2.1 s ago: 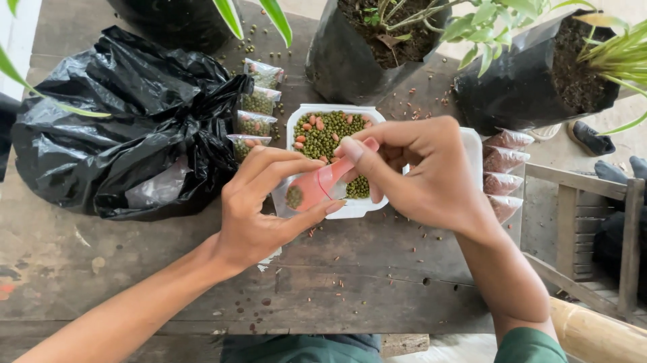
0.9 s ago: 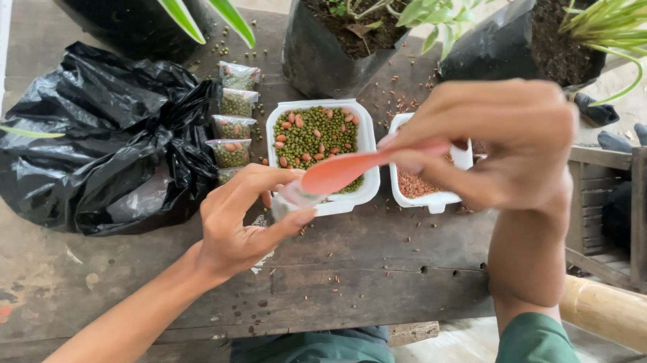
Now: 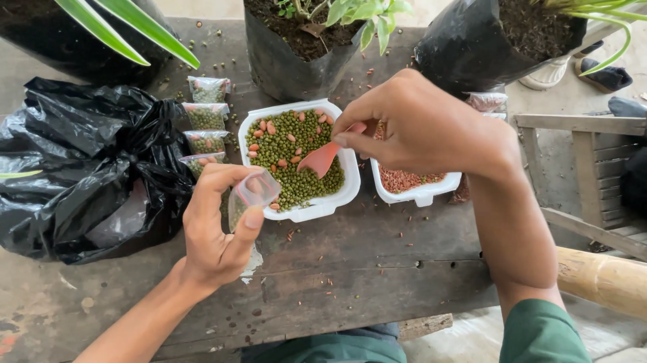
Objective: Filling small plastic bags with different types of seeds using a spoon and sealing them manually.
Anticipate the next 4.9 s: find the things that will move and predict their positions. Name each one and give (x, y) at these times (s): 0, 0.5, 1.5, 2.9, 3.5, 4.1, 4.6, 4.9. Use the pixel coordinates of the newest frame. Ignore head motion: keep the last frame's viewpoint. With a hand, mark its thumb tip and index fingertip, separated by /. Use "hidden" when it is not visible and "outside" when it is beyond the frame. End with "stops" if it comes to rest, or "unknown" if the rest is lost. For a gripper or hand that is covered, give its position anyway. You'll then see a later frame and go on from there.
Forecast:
pink plastic spoon: (333, 149) (349, 139) (273, 211) (350, 118) (338, 134) (330, 138) stops
small clear zip bag of green seeds: (251, 198) (258, 201) (265, 213) (258, 203) (261, 205) (267, 213) (267, 213) (262, 209)
left hand: (255, 209)/(252, 176) (287, 206)/(263, 178) (287, 209)/(282, 193) (279, 200)/(267, 181) (280, 202)/(270, 183) (292, 210)/(282, 190) (291, 210)/(280, 192) (284, 204)/(272, 188)
right hand: (342, 137)/(338, 142) (369, 115)/(369, 122) (298, 222)/(275, 213) (366, 107)/(368, 111) (349, 129)/(350, 127) (342, 133)/(345, 131) (340, 134)/(342, 135) (346, 134)/(346, 132)

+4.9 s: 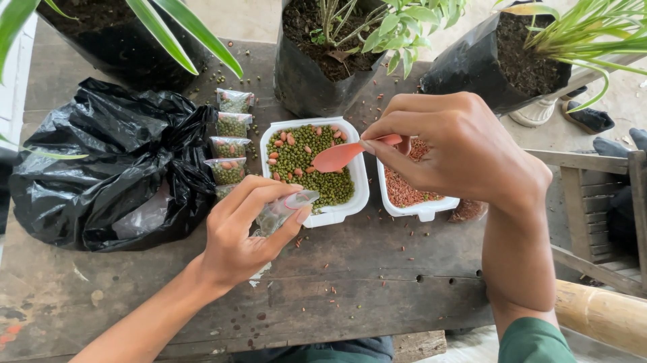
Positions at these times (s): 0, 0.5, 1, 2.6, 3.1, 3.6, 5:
pink plastic spoon: (355, 149) (338, 165) (367, 152) (335, 159) stops
small clear zip bag of green seeds: (283, 210) (278, 203) stops
left hand: (304, 207)/(294, 192) (301, 200)/(290, 183) (307, 203)/(293, 177) (294, 194)/(293, 171) (301, 200)/(298, 178) (300, 200)/(298, 179) (294, 206)/(291, 181)
right hand: (367, 145)/(366, 144) (345, 154)/(350, 159) (382, 138)/(385, 140) (363, 178)/(352, 179) (480, 343)/(471, 309) (444, 150)/(441, 146) (536, 299)/(529, 308)

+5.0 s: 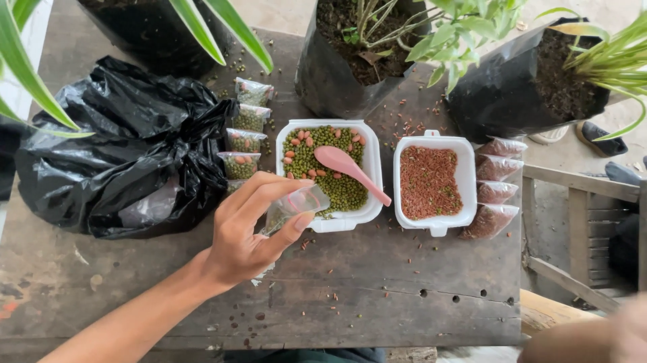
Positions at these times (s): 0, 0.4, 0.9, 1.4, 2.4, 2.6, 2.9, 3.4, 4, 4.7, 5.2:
pink plastic spoon: (354, 171) (354, 171) (371, 144) (368, 142) (367, 187) (340, 205) (340, 231) (372, 214) (421, 175) (395, 182) (381, 201)
small clear zip bag of green seeds: (294, 207) (289, 205) (287, 205) (293, 210) (292, 208) (292, 211) (288, 220) (300, 210) (284, 201) (286, 210) (290, 212)
left hand: (308, 215)/(306, 188) (294, 216)/(300, 189) (295, 214)/(299, 190) (302, 221)/(304, 194) (318, 214)/(304, 191) (318, 216)/(310, 192) (314, 219)/(314, 197) (310, 217)/(313, 194) (285, 209)/(300, 183) (307, 216)/(302, 189) (317, 220)/(307, 190)
right hand: (554, 340)/(542, 345) (374, 205)/(389, 186) (386, 157)/(402, 157) (380, 147)/(385, 144) (378, 175)/(393, 186) (345, 205)/(362, 201) (358, 236)/(353, 230) (387, 208)/(400, 207) (450, 159)/(481, 165) (420, 155)/(459, 169) (403, 181)/(397, 179)

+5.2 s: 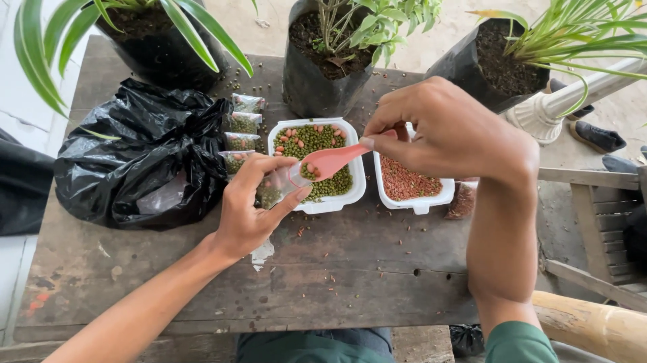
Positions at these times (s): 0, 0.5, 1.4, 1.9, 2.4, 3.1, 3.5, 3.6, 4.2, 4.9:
pink plastic spoon: (347, 154) (316, 177) (333, 151) (361, 125) (363, 153) (353, 151) (352, 159) (352, 157) (349, 164) (356, 158)
small clear zip bag of green seeds: (279, 186) (281, 190) (283, 189) (283, 183) (283, 183) (285, 186) (286, 187) (287, 188) (289, 198) (291, 196)
left hand: (303, 191)/(293, 166) (303, 192)/(299, 169) (300, 189)/(303, 175) (293, 185)/(303, 169) (293, 186)/(302, 170) (296, 187)/(304, 172) (297, 188)/(304, 172) (300, 189)/(306, 175) (309, 195)/(309, 184) (310, 197)/(307, 176)
right hand: (368, 143)/(365, 145) (323, 173)/(330, 176) (363, 154)/(356, 141) (389, 128)/(386, 119) (382, 143)/(393, 151) (378, 138)/(379, 147) (376, 144)/(371, 148) (374, 143)/(371, 147) (358, 144)/(370, 153) (375, 136)/(386, 143)

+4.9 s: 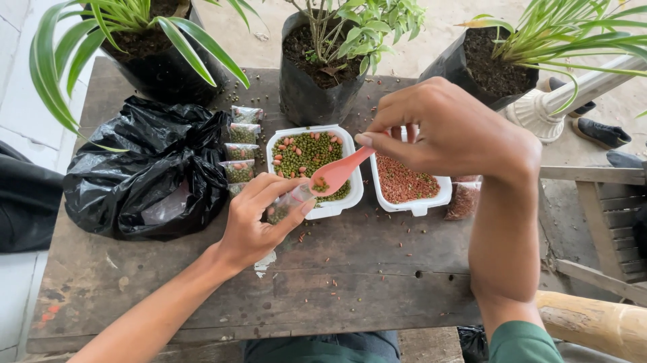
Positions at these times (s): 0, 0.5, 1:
pink plastic spoon: (350, 163) (330, 181) (332, 171)
right hand: (366, 142)/(378, 147) (338, 184)/(361, 185) (358, 176)/(354, 170)

